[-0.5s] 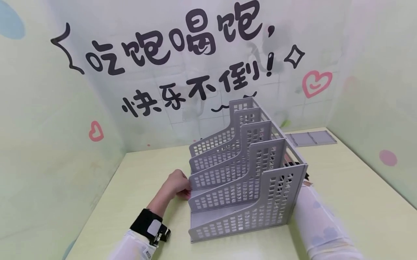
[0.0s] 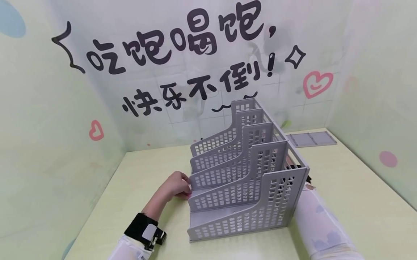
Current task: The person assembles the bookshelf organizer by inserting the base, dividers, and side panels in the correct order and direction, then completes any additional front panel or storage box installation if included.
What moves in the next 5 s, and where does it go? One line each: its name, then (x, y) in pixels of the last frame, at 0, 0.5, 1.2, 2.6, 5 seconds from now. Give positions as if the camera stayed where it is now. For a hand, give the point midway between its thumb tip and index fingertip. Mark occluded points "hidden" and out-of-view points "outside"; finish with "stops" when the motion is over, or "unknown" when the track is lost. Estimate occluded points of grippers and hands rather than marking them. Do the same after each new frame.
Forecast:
gray slotted file organizer: (248, 181) (245, 179) (206, 180) (216, 189) (213, 185)
long gray front panel: (305, 140) (305, 140) (305, 140) (305, 140) (295, 156)
left hand: (187, 188) (184, 179) (160, 141) (195, 105) (175, 152)

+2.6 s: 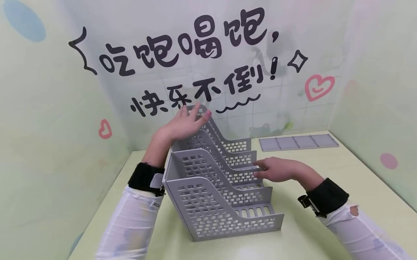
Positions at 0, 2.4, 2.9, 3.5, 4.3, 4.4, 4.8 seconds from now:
long gray front panel: (298, 143) (295, 155) (300, 165) (289, 167) (272, 167) (269, 167) (265, 167)
left hand: (200, 106) (180, 149) stops
right hand: (246, 170) (284, 158) (299, 164) (286, 150) (268, 145) (266, 145) (263, 146)

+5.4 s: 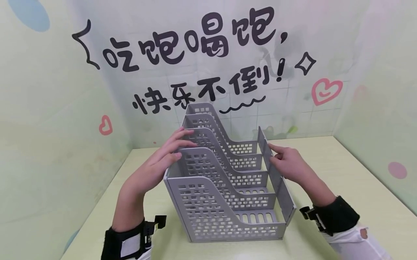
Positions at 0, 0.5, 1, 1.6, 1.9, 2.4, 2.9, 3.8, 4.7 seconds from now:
gray slotted file organizer: (220, 183) (220, 183) (220, 183) (220, 183) (220, 183) (220, 183) (224, 181) (235, 164) hidden
long gray front panel: (274, 172) (274, 172) (274, 172) (272, 181) (271, 183) (272, 186) (274, 187) (252, 216) hidden
right hand: (264, 150) (263, 150) (261, 149) (257, 156) (257, 160) (256, 164) (256, 176) (262, 210) unknown

